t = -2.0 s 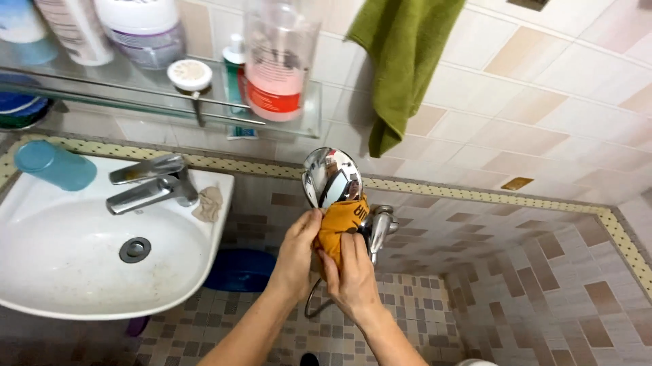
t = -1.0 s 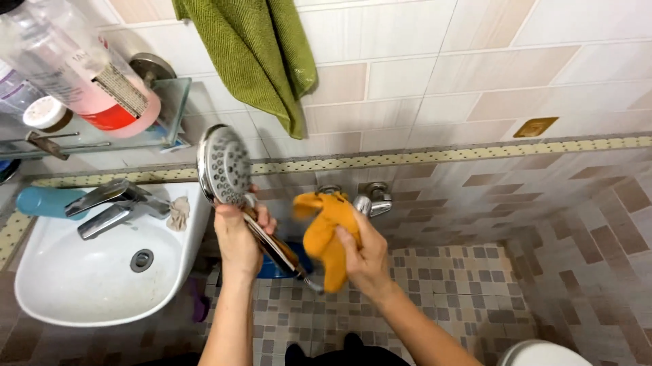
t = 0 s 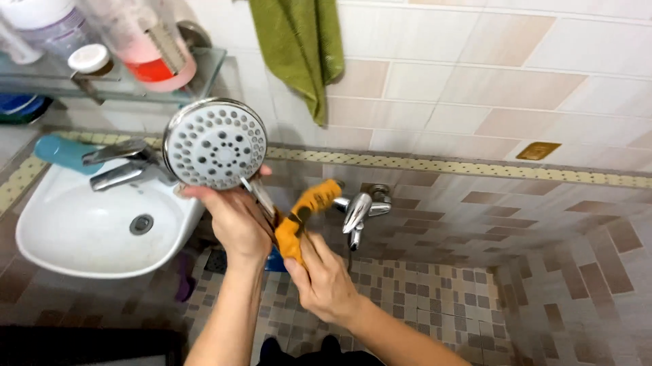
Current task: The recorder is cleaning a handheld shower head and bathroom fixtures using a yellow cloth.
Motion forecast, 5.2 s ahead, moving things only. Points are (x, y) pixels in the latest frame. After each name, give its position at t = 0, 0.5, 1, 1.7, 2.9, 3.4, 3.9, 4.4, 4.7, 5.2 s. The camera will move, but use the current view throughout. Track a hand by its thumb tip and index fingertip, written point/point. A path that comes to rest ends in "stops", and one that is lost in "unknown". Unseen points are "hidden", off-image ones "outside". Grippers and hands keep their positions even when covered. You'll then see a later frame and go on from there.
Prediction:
chrome handheld shower head: (219, 155) (189, 151) (223, 162) (270, 130) (333, 182) (329, 135) (316, 119) (316, 213) (313, 203) (323, 222)
yellow cloth: (302, 217) (286, 235) (287, 237) (328, 158) (359, 160) (315, 182) (330, 136) (356, 165) (324, 157) (352, 163)
left hand: (193, 196)/(245, 155) (164, 199)/(218, 152) (212, 193)/(220, 163) (289, 212)/(281, 211) (310, 239)/(298, 227) (312, 225)/(309, 214) (310, 228)/(299, 214) (311, 232)/(301, 216) (315, 230)/(303, 214) (323, 243)/(321, 211)
right hand: (291, 256)/(291, 238) (282, 248)/(280, 234) (279, 254)/(278, 230) (305, 215)/(307, 191) (356, 121)/(349, 139) (296, 204)/(303, 181) (328, 157)/(326, 134) (371, 108)/(350, 120) (373, 130)/(355, 111) (382, 113)/(364, 110)

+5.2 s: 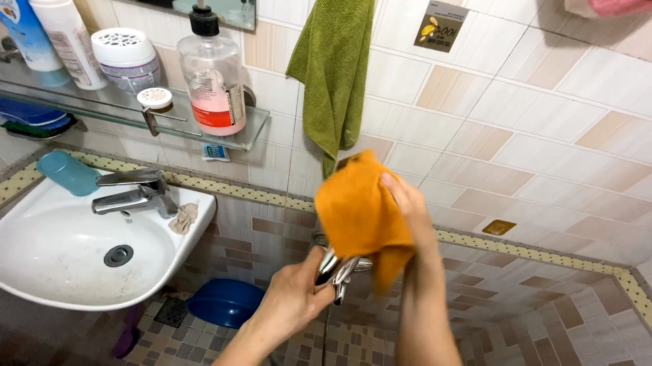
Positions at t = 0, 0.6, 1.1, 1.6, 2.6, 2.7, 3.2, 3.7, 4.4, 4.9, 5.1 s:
chrome handheld shower head: (328, 262) (340, 225) (323, 171) (267, 169) (321, 244) (317, 240) (330, 243) (326, 242) (327, 245) stops
yellow cloth: (362, 211) (350, 193) (343, 238) (329, 311) (342, 264) (345, 261) (403, 266) (362, 267) (360, 268) (364, 287) (363, 279)
left hand: (327, 282)/(326, 252) (320, 272)/(311, 259) (310, 227)/(316, 222) (267, 232)/(280, 235) (327, 278)/(324, 274) (324, 278)/(321, 274) (333, 279)/(330, 273) (333, 280)/(329, 277) (332, 279)/(327, 276) (332, 281)/(325, 281) (332, 283)/(324, 282)
right hand: (392, 175)/(375, 171) (354, 177)/(353, 173) (311, 233)/(313, 212) (358, 271)/(362, 257) (343, 267)/(348, 253) (338, 277)/(348, 258) (390, 270)/(391, 267) (367, 264)/(361, 259) (368, 256)/(356, 252) (354, 277)/(348, 272) (360, 272)/(349, 276)

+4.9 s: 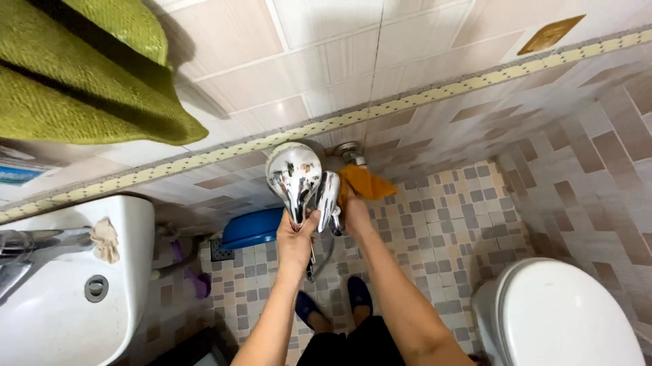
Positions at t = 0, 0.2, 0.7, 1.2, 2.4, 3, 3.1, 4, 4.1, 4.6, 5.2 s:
chrome handheld shower head: (294, 177) (294, 180) (297, 184) (285, 184) (262, 188) (246, 189) (243, 188) (191, 231) (166, 251) outside outside
yellow cloth: (365, 184) (361, 173) (356, 222) (353, 217) (354, 168) (327, 170) (326, 172) (272, 242) (253, 234) outside outside
left hand: (317, 213)/(310, 215) (318, 214)/(311, 215) (319, 216)/(314, 212) (314, 217)/(306, 218) (292, 220)/(285, 224) (279, 218)/(273, 219) (275, 216)/(271, 220) (227, 261)/(222, 262) (206, 279)/(201, 280) (17, 354)/(18, 346) outside
right hand: (348, 180)/(341, 174) (354, 169)/(346, 175) (343, 232)/(345, 235) (336, 225)/(339, 219) (339, 205)/(333, 188) (304, 186)/(308, 158) (301, 194)/(301, 165) (282, 234)/(273, 218) (259, 233)/(246, 212) (23, 275)/outside outside

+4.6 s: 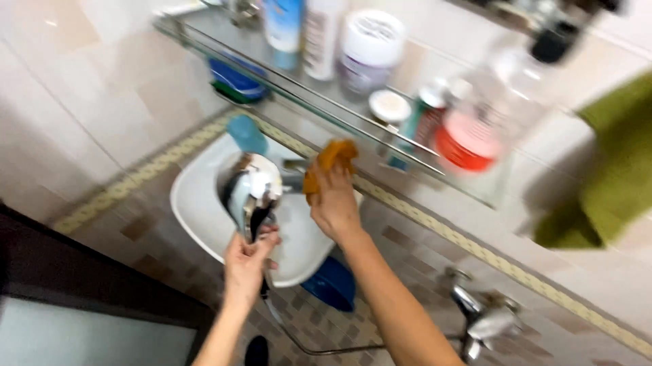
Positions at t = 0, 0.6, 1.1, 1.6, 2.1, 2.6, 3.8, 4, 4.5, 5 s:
chrome handheld shower head: (252, 192) (246, 160) (240, 168) (206, 201) (210, 241) (207, 237) (199, 224) (206, 221) (207, 229) (200, 230)
yellow cloth: (329, 165) (301, 161) (298, 166) (249, 239) (247, 292) (247, 290) (228, 273) (234, 273) (232, 286) (235, 289)
chrome sink faucet lever: (295, 165) (295, 165) (295, 165) (295, 165) (307, 175) (313, 164) (317, 158) stops
small beige rag: (337, 213) (337, 213) (337, 213) (337, 213) hidden hidden (297, 248) (297, 250) (296, 254) (294, 259)
left hand: (272, 237)/(268, 230) (251, 206)/(251, 201) (255, 213)/(254, 204) (236, 246)/(228, 242) (235, 289)/(223, 282) (237, 288)/(226, 283) (215, 271)/(206, 262) (216, 274)/(209, 259) (219, 281)/(211, 270) (214, 285)/(205, 276)
right hand: (318, 198)/(320, 156) (310, 181)/(308, 152) (304, 193)/(301, 160) (264, 235)/(254, 198) (277, 170)/(283, 166) (314, 173)/(320, 158) (283, 252)/(282, 229) (257, 263)/(253, 243) (270, 277)/(268, 261) (288, 257)/(282, 243)

